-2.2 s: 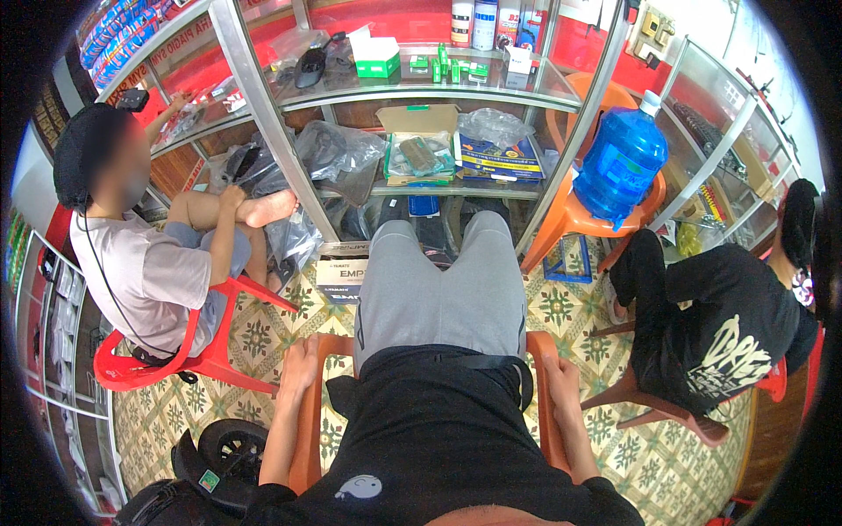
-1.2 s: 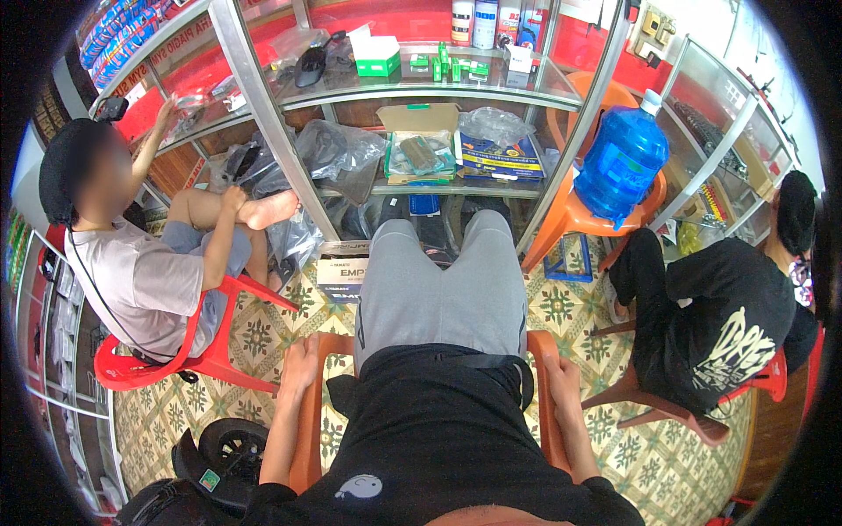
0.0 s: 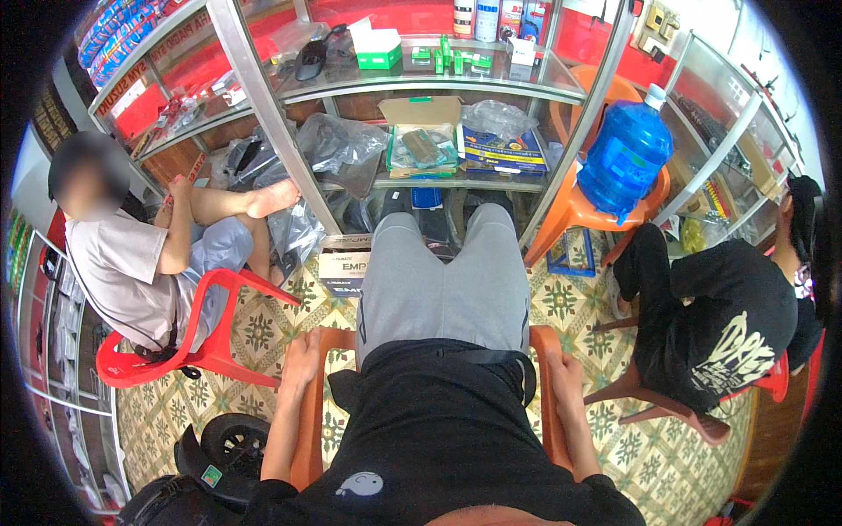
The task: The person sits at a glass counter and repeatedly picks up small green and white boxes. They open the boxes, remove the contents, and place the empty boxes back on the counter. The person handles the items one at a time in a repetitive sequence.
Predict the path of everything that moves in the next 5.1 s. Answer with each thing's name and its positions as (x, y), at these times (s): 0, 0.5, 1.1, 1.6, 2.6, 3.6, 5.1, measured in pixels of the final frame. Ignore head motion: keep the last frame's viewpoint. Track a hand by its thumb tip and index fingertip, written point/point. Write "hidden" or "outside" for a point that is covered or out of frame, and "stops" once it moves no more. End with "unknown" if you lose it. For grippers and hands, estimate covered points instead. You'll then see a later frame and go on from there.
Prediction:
small green and white box: (438, 62) (438, 62) (438, 62) (438, 62) (438, 62) hidden (469, 134)
left hand: (315, 329)/(311, 338) (315, 329)/(311, 337) (313, 330)/(311, 336) (327, 276)/(318, 268) (432, 77)/(412, 54) (444, 63)/(437, 50) (465, 136)/(454, 92)
right hand: (550, 351)/(542, 361) (550, 351)/(542, 362) (549, 350)/(545, 365) (544, 341)/(551, 356) (536, 328)/(549, 342) (536, 339)/(549, 354) (470, 114)/(470, 105)

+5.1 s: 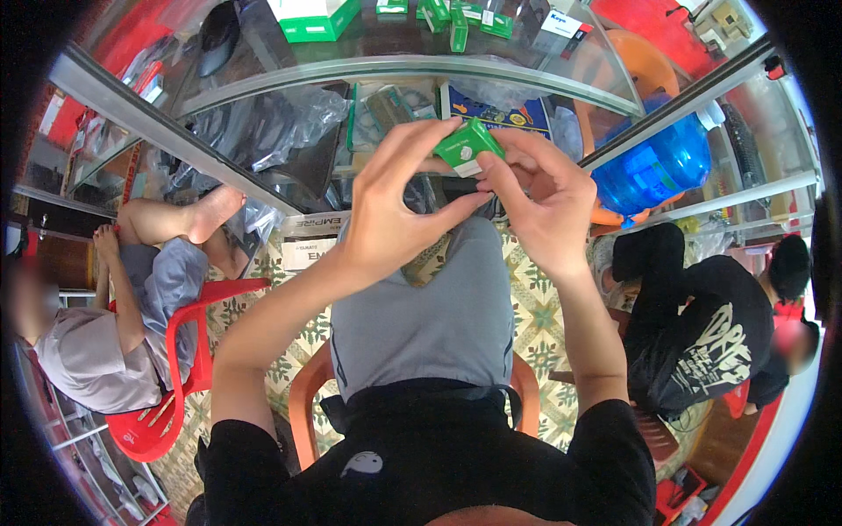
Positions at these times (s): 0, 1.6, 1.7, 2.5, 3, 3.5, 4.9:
small green and white box: (468, 147) (284, 360) (282, 341) (280, 300) (370, 155) (437, 147) (485, 135)
left hand: (467, 188)/(458, 115) (291, 373)/(290, 362) (293, 357)/(285, 345) (297, 317)/(281, 288) (397, 172)/(382, 112) (463, 136)/(460, 111) (487, 150)/(488, 84)
right hand: (482, 161)/(483, 140) (527, 367)/(522, 381) (532, 356)/(522, 365) (529, 354)/(527, 363) (520, 340)/(518, 363) (511, 334)/(521, 340) (510, 129)/(506, 107)

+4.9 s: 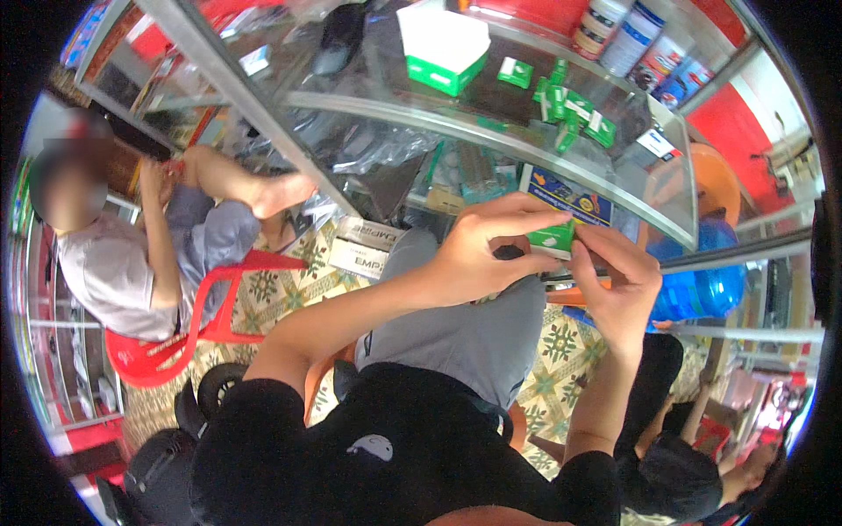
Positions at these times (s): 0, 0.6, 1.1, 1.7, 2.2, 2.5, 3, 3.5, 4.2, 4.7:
small green and white box: (553, 237) (541, 242) (535, 243) (530, 229) (550, 221) (559, 220) (547, 234) (538, 229) (575, 224) (602, 253)
left hand: (549, 266)/(572, 214) (522, 260)/(545, 210) unknown
right hand: (575, 251)/(579, 231) (572, 241)/(574, 221) (573, 245)/(568, 225) (556, 241)/(552, 224) (557, 232)/(555, 214) (557, 234)/(559, 206) (545, 239)/(545, 211) (549, 236)/(549, 210) (573, 244)/(550, 212) (577, 252)/(562, 213)

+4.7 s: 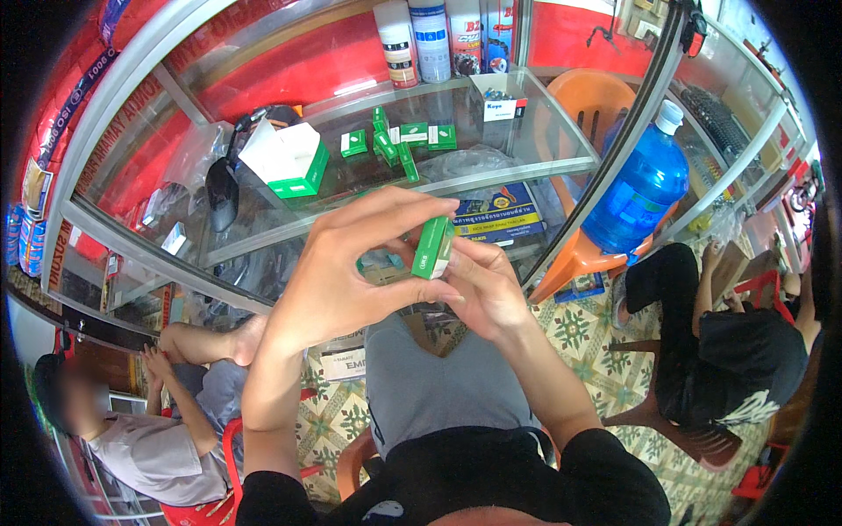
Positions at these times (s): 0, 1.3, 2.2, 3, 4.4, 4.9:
small green and white box: (433, 246) (341, 202) (328, 189) stops
small green and white box: (408, 163) (408, 163) (411, 158) (401, 295) (411, 315) (407, 322)
small part in clear plastic wrapper: (449, 264) (543, 139) (528, 140) stops
left hand: (443, 290)/(452, 207) (356, 220)/(333, 181) (367, 209)/(357, 182) (399, 301)/(415, 268) (426, 333)/(415, 284) (425, 334)/(411, 287)
right hand: (454, 255)/(422, 233) (542, 147)/(544, 142) (409, 152)/(424, 148) (432, 288)/(422, 273) (438, 306)/(431, 296) (439, 307)/(421, 299)

